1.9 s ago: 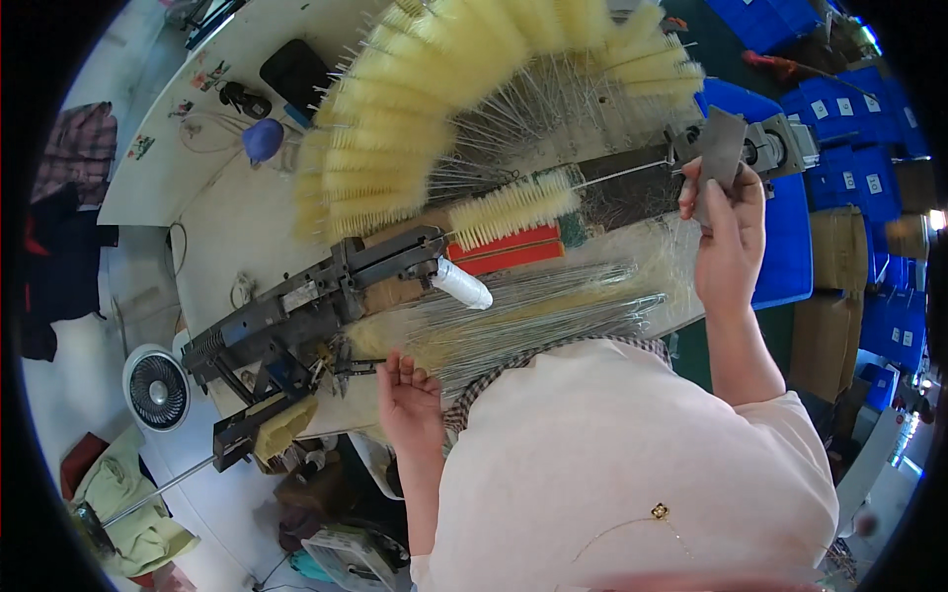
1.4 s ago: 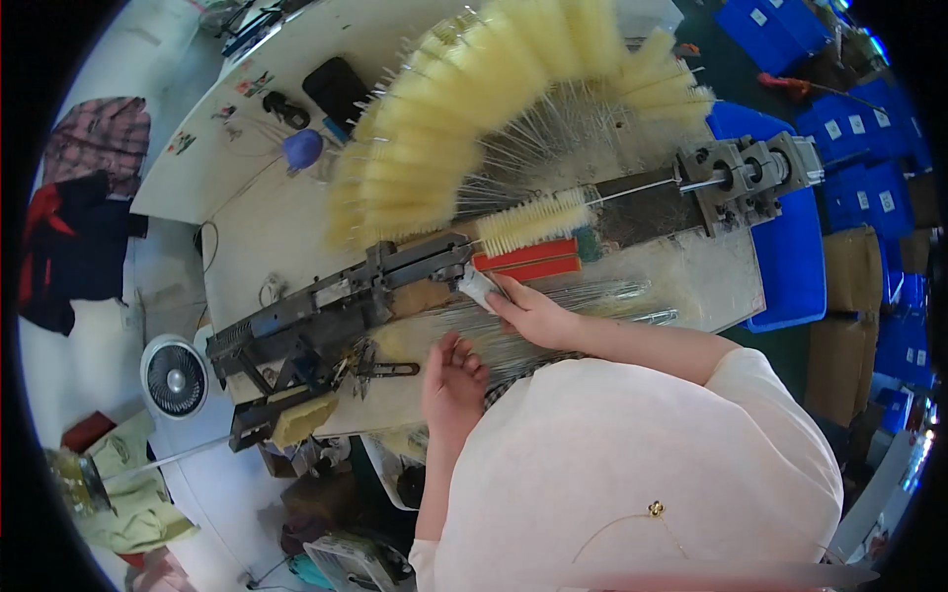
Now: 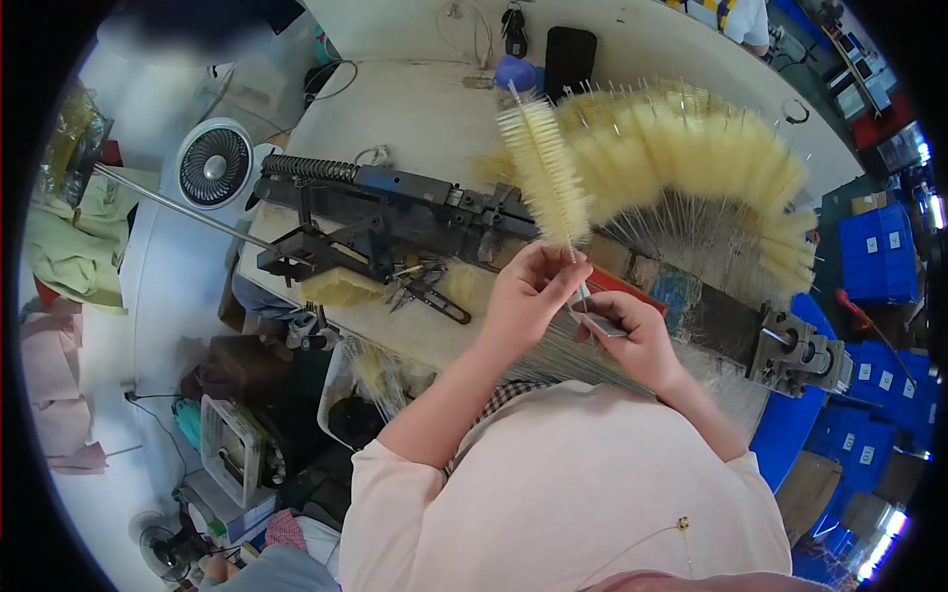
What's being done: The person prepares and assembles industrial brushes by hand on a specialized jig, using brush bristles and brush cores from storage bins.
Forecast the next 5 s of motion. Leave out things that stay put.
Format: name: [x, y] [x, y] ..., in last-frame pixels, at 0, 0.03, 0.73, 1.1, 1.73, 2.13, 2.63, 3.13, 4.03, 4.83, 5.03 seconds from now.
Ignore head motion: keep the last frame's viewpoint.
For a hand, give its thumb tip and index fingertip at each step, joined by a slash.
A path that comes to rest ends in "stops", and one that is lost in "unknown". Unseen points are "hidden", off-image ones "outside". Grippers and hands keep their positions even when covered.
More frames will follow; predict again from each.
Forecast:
yellow bottle brush: [547, 173] [543, 176] [539, 186] [546, 191] [554, 197] [239, 359] [368, 352] hidden hidden hidden hidden
flat metal comb: [598, 324] [599, 326] [606, 331] [603, 333] [604, 339] [660, 314] [644, 324] [687, 357] [670, 405] [677, 392] [696, 415]
pile of wire brush cores: [570, 360] [570, 360] [570, 360] [570, 360] [570, 360] [570, 360] [570, 360] [570, 360] [571, 364] [586, 372] [586, 372]
black slotted metal lever: [440, 303] [440, 303] [440, 303] [440, 303] [440, 303] [440, 303] [440, 303] [440, 303] [440, 303] [411, 290] [401, 295]
left hand: [577, 267]/[577, 259] [577, 266]/[577, 258] [574, 272]/[583, 270] [575, 274]/[587, 272] [579, 282]/[594, 280] [309, 344]/[318, 340] [386, 379]/[386, 384] [418, 364]/[410, 349] [635, 394]/[659, 381] [462, 316]/[471, 304] [442, 307]/[452, 288]
right hand: [601, 334]/[583, 306] [600, 339]/[581, 309] [593, 337]/[580, 318] [590, 340]/[581, 322] [587, 343]/[583, 331] [639, 316]/[626, 301] [625, 326]/[609, 312] [669, 352]/[661, 331] [668, 408]/[676, 381] [675, 402]/[680, 369] [693, 417]/[701, 397]

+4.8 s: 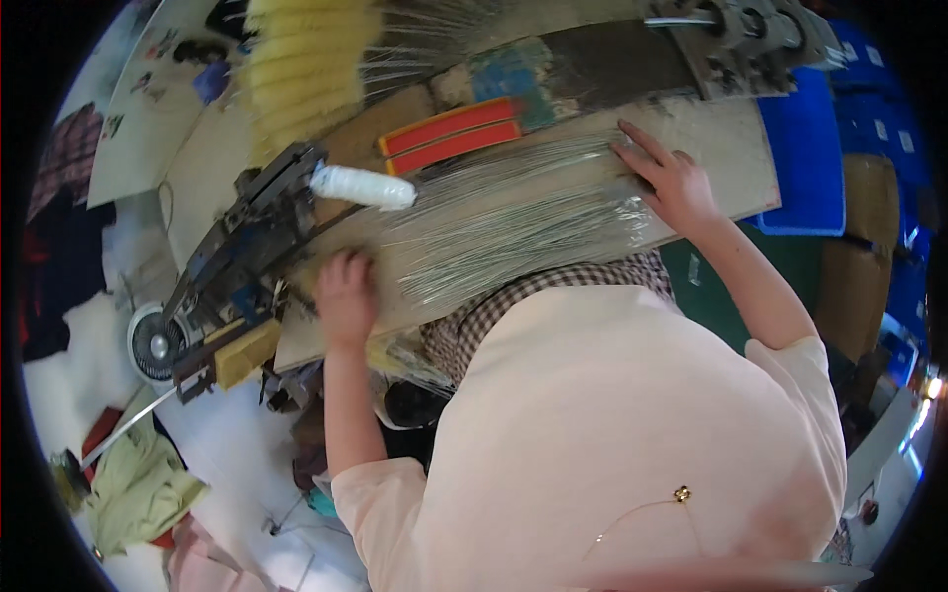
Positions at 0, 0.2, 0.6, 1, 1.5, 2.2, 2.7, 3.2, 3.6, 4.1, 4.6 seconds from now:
flat metal comb: [640, 172] [682, 185] [642, 193] [745, 147] [834, 85] outside [512, 123] [373, 161] [374, 165] [419, 224] [521, 161]
folded wire brush core: hidden hidden hidden [633, 169] [644, 107] [499, 66] [473, 108] [466, 71] [488, 53] [466, 69] [466, 69]
white-wrapped clamp handle: [364, 186] [364, 186] [364, 186] [364, 186] [364, 186] [364, 186] [364, 186] [391, 190] [385, 194] [371, 187] [360, 198]
pile of wire brush cores: [518, 225] [518, 225] [508, 200] [516, 201] [529, 237] stops
black slotted metal lever: [301, 300] [299, 311] [297, 328] stops
left hand: [367, 274]/[363, 258] [346, 282]/[336, 262] [491, 243]/[495, 201] [504, 233]/[485, 182] [525, 230]/[521, 194] [478, 89]/[475, 74] [373, 196]/[370, 173] [368, 188]/[380, 169] [425, 190]/[393, 170] [426, 188]/[364, 162] [306, 339]/[320, 320]
right hand: [648, 184]/[620, 145] [681, 188]/[671, 160] [645, 208]/[640, 182] [709, 143]/[709, 152] [783, 43]/[734, 19] outside [529, 109]/[513, 94] [392, 137]/[381, 129] [390, 134]/[377, 131] [433, 196]/[394, 170] [521, 153]/[465, 133]

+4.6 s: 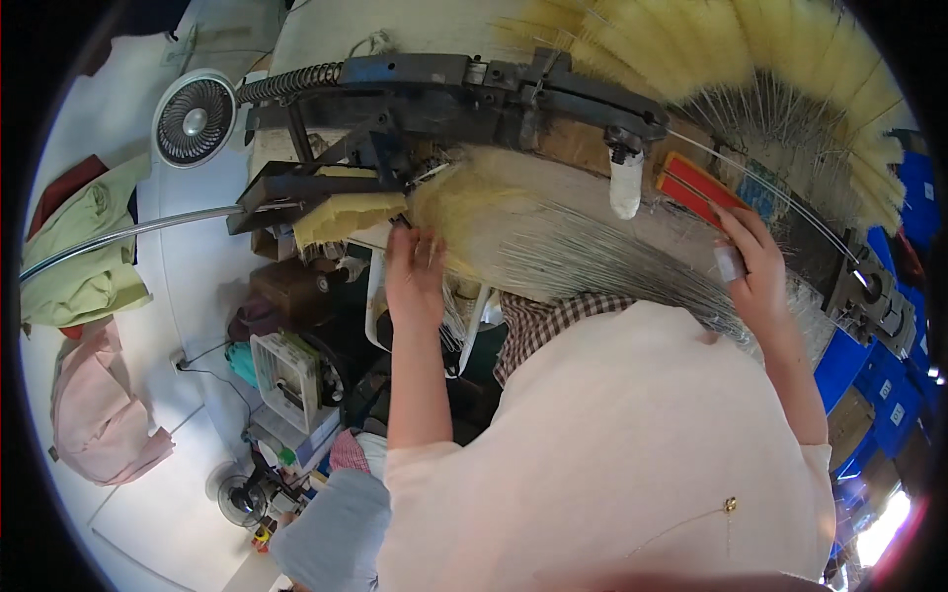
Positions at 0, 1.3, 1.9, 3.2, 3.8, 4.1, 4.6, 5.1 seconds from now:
flat metal comb: [729, 262] [725, 230] [808, 264] [812, 220] [709, 174] [747, 174] [773, 181] [732, 148]
red slotted bristle tray: [705, 194] [702, 190] [764, 253] [742, 169] stops
folded wire brush core: [773, 191] [773, 191] [773, 191] [752, 189] [767, 187] stops
bunch of yellow bristles: hidden [425, 177] [530, 191] [691, 164] [701, 153] [719, 164] stops
left hand: [400, 230]/[417, 218] [426, 188]/[452, 192] [525, 207]/[539, 218] [637, 116]/[706, 142] [634, 112]/[714, 146] [644, 110]/[717, 147] [637, 113]/[708, 141] [640, 113]/[710, 141]
right hand: [729, 253]/[715, 208] [742, 239]/[733, 196] [790, 267]/[790, 245] [815, 240]/[813, 231] [757, 208]/[751, 182] [787, 208]/[782, 192] [792, 214]/[792, 198] [772, 189]/[772, 174]

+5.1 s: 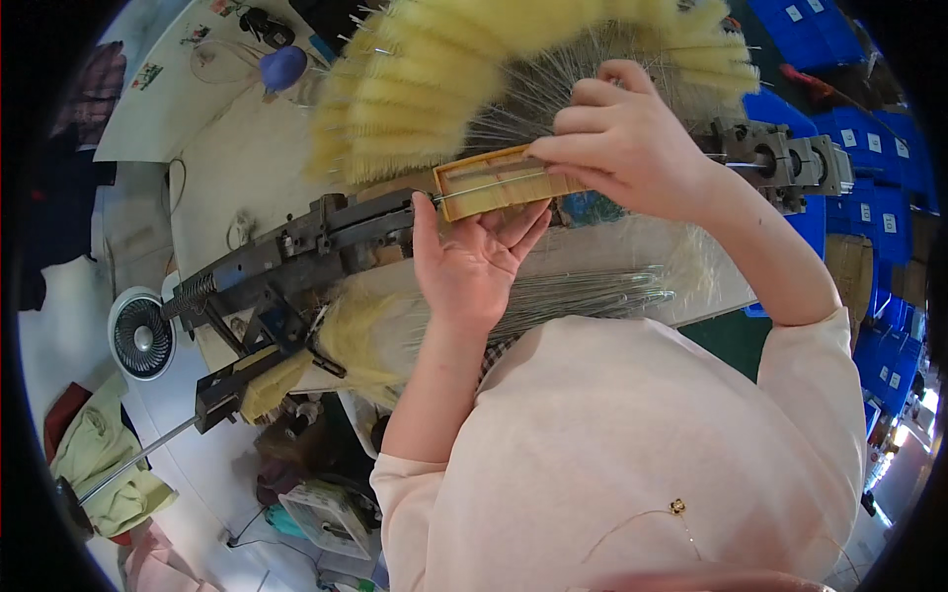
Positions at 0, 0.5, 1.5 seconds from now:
flat metal comb: [507, 164] [538, 194] [640, 174]
right hand: [570, 168]/[558, 156] [578, 200]/[561, 190] [663, 185]/[672, 170]

